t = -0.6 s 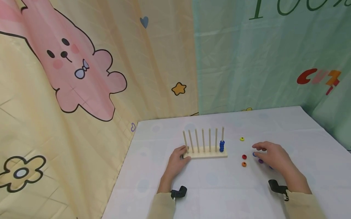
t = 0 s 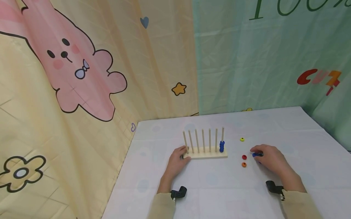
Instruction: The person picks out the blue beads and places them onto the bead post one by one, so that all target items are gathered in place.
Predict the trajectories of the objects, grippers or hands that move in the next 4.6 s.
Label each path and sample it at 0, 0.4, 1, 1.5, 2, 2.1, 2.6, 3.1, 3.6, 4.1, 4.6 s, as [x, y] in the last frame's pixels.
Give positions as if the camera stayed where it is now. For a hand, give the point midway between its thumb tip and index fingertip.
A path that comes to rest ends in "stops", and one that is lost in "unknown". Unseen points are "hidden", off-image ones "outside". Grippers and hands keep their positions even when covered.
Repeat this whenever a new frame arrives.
blue bead: [254, 155] [254, 154] [253, 148] [249, 143] [244, 139] [243, 137] [239, 132] [234, 129] [228, 125] [224, 127] [223, 128]
right hand: [253, 156] [252, 156] [250, 150] [247, 146] [241, 141] [241, 140] [237, 135] [231, 131] [226, 128] [222, 129] [221, 130]

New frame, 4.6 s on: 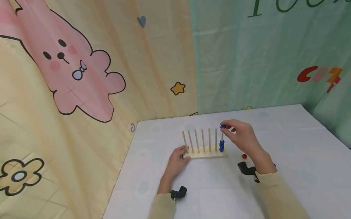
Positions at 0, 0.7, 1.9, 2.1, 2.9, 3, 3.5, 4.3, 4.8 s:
blue bead: [223, 127] [223, 128] [222, 133] [222, 134] [221, 136] stops
right hand: [220, 129] [221, 130] [220, 136] [219, 136] [219, 138] [219, 139] [219, 140] [223, 137] [231, 137]

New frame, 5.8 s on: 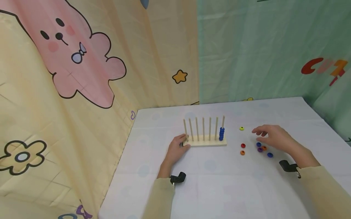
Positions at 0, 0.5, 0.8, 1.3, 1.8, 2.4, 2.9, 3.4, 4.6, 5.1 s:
blue bead: [259, 144] [259, 144] [258, 143] [258, 142] [258, 141] [257, 138] [253, 134] [248, 130] [237, 121] [233, 118]
right hand: [255, 138] [257, 142] [257, 143] [256, 143] [256, 143] [256, 140] [251, 137] [247, 133] [234, 124] [230, 122]

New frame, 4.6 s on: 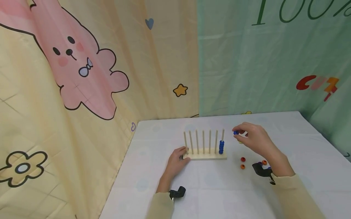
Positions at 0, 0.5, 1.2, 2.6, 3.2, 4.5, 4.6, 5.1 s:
blue bead: [236, 133] [232, 130] [226, 129] [224, 130] [223, 130] [223, 135] [223, 135] [222, 138]
right hand: [233, 135] [230, 133] [225, 132] [221, 132] [221, 133] [220, 137] stops

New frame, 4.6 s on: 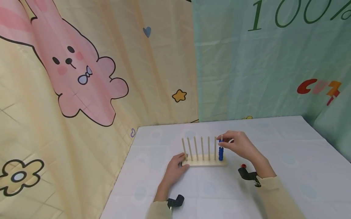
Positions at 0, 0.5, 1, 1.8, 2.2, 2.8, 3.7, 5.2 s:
right hand: [218, 143] [218, 145] [218, 147] [219, 148] [220, 147] [230, 147] [253, 155] [268, 176]

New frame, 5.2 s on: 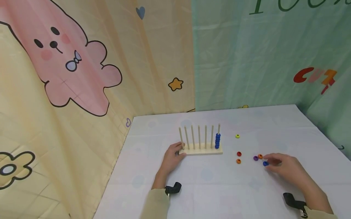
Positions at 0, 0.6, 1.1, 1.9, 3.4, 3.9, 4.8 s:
blue bead: [265, 164] [265, 164] [266, 164] [266, 161] [252, 144] [248, 139] [239, 131]
right hand: [263, 164] [264, 166] [264, 167] [264, 164] [251, 147] [246, 142] [238, 134]

